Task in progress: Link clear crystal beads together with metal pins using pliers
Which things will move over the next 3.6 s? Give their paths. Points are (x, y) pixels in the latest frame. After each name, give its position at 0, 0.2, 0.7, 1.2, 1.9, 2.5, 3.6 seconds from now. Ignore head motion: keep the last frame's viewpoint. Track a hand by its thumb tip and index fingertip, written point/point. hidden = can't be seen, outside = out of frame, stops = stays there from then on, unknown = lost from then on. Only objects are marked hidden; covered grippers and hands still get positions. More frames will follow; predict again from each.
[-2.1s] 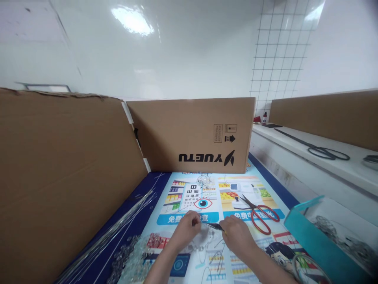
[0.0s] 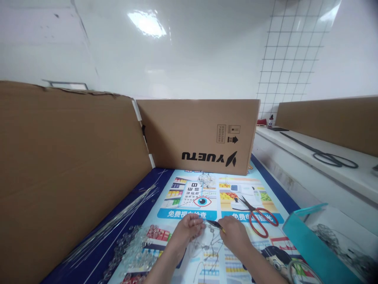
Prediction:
left hand: (203, 225)/(198, 218) (202, 221)/(198, 218) (205, 222)/(200, 222) (205, 222)/(202, 223) (207, 228)/(202, 221) (209, 230)/(208, 227) (206, 223)/(203, 221)

